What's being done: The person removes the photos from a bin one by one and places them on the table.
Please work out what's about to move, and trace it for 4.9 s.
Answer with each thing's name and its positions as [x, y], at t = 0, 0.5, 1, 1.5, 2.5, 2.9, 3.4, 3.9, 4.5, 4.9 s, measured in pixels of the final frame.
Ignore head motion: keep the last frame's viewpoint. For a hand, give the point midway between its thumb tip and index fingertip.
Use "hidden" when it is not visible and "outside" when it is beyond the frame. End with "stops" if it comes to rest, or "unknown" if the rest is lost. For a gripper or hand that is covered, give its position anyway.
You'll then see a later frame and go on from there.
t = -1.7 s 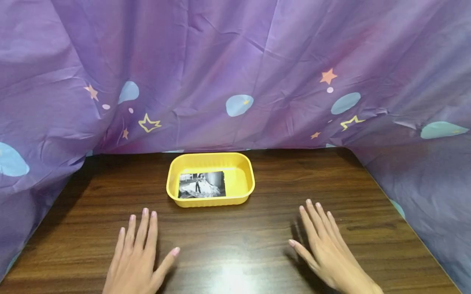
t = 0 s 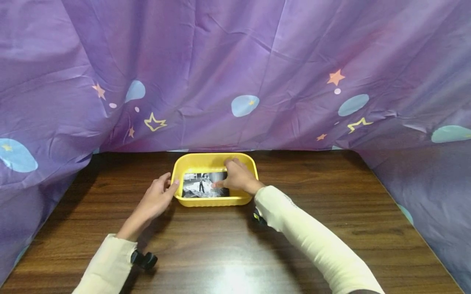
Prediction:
black-and-white photo of a woman in a wide white gown: [205, 185] [206, 184] [207, 183] [210, 179] [232, 180] [237, 200] [240, 228] [240, 233] stops
right hand: [226, 177] [227, 187] [229, 177] [232, 168] [258, 169] [264, 187] [266, 214] [265, 220] [264, 221] [263, 213]

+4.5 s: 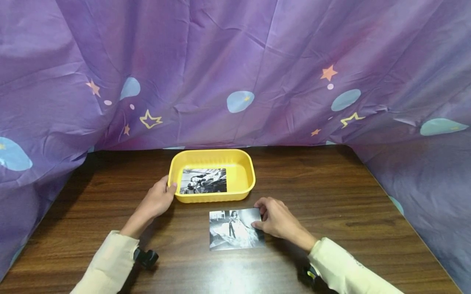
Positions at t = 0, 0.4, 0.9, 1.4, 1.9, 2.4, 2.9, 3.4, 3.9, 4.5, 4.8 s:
black-and-white photo of a couple: [204, 181] [204, 181] [204, 181] [203, 181] [203, 181] [205, 179] [206, 178] [210, 174] [216, 166] [247, 154] [263, 155]
right hand: [260, 215] [260, 207] [240, 173] [220, 173] [216, 176] [217, 175] [221, 170] [228, 162] [234, 156] [268, 149] [285, 153]

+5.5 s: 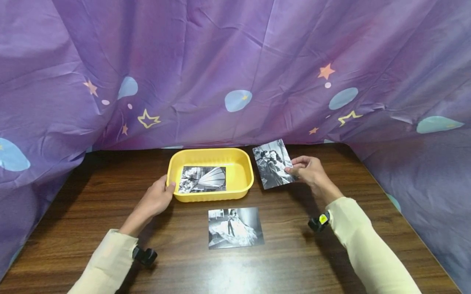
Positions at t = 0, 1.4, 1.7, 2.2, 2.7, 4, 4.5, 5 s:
black-and-white photo of a couple: [274, 164] [271, 177] stops
right hand: [293, 167] [289, 182] [289, 183] [283, 165] [249, 148] [220, 175] [220, 172] [225, 167]

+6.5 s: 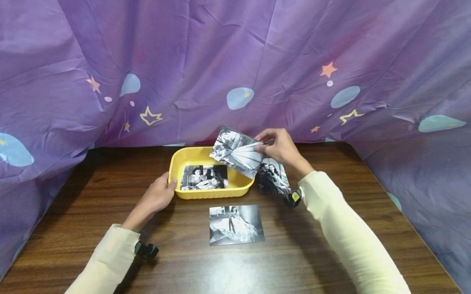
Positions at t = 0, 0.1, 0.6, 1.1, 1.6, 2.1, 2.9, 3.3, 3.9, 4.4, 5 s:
black-and-white photo of a woman in a striped skirt: [238, 152] [246, 152] [285, 156] [303, 165] [306, 172] stops
right hand: [261, 145] [269, 145] [308, 154] [322, 168] [324, 177] [324, 182] [324, 181] [311, 160] [259, 145] [234, 161] [223, 174]

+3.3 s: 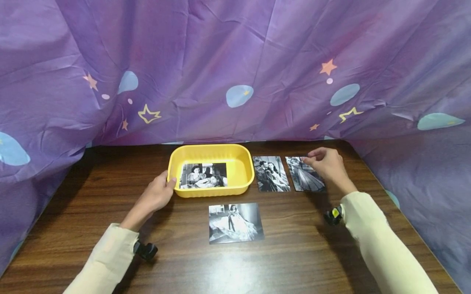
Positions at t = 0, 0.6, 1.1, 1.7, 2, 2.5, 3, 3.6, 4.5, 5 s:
black-and-white photo of two seated people: [204, 176] [204, 176] [204, 176] [203, 176] [204, 174] [206, 172] [209, 170] [219, 162] [267, 170] [287, 195]
right hand: [311, 158] [259, 143] [233, 159] [222, 172] [221, 171] [228, 165] [230, 158] [239, 149] [287, 159] [306, 182]

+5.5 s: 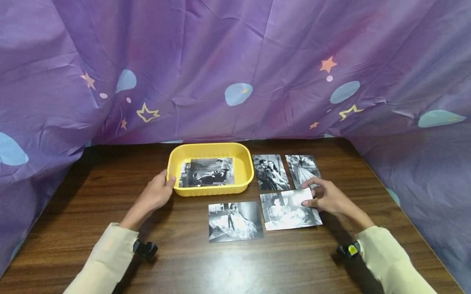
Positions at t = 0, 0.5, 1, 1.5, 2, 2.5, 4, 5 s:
dark black-and-white photo: [212, 171] [212, 171] [212, 171] [212, 171] [212, 171] [211, 172] [214, 169] [231, 153]
right hand: [307, 195] [305, 200] [305, 200] [293, 170] [249, 151] [226, 167] [228, 159] [249, 144]

